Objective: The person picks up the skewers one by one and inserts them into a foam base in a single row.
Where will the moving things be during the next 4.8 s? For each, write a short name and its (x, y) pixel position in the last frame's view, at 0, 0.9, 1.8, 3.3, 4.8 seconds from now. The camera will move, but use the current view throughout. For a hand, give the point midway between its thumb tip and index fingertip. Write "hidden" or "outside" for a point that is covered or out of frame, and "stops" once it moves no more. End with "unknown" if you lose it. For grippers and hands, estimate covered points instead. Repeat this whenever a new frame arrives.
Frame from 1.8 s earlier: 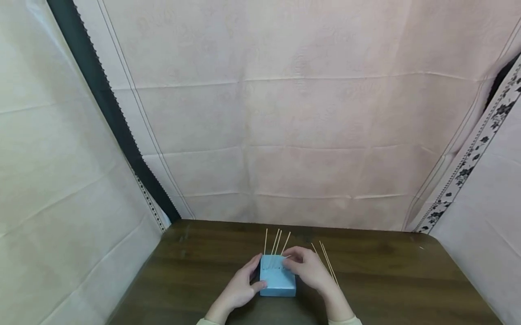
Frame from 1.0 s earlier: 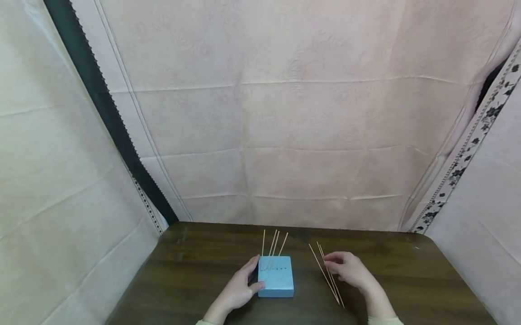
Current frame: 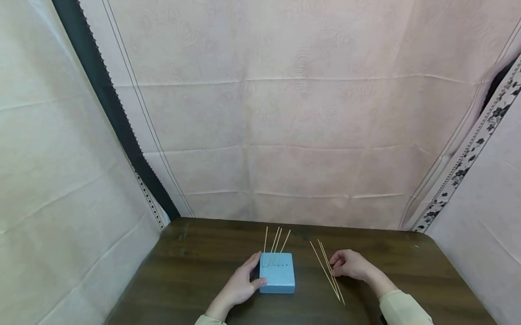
thin bamboo skewer: (333, 273) (343, 276) (348, 279) (355, 276) (353, 254)
right hand: (330, 269) (341, 275) (349, 280) (352, 278) (348, 260)

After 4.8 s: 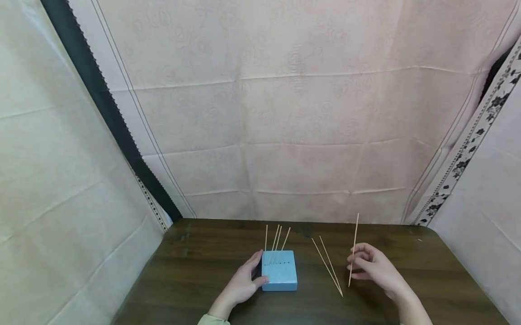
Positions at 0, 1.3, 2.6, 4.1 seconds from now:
thin bamboo skewer: (354, 250) (313, 242) (296, 237) (292, 238)
right hand: (349, 256) (305, 250) (288, 246) (285, 244)

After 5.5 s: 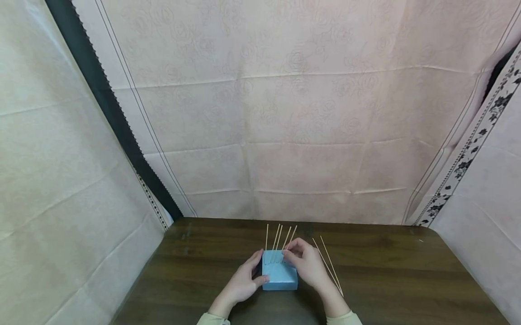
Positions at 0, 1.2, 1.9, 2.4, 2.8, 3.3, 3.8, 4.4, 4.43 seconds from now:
right hand: (282, 251) (283, 256) (280, 257) (281, 255) (285, 253) (312, 250) (330, 259) stops

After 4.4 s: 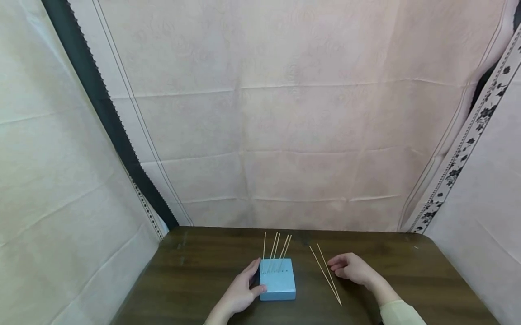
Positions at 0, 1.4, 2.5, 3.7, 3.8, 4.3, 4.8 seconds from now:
thin bamboo skewer: (329, 274) (334, 274) (342, 277) (345, 263) (343, 260) (334, 254) (312, 249)
right hand: (331, 269) (331, 274) (341, 277) (341, 264) (339, 263) (329, 258) (307, 252)

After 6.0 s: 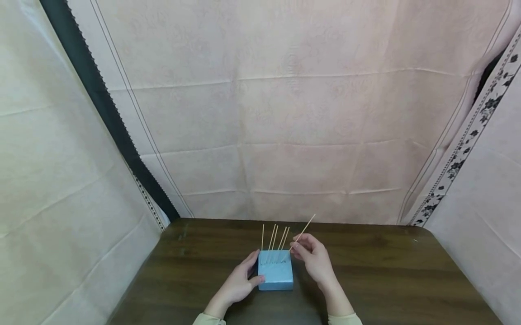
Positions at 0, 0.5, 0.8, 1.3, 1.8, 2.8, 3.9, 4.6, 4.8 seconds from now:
thin bamboo skewer: (299, 238) (295, 239) (292, 240) stops
right hand: (291, 242) (288, 245) (286, 247) (284, 249) (284, 250) (282, 253) stops

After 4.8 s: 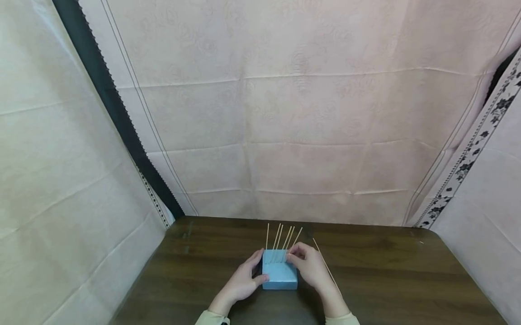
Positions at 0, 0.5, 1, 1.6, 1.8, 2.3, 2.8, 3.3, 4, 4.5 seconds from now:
right hand: (285, 256) (285, 258) (286, 257) (311, 252) (322, 256) (325, 262) stops

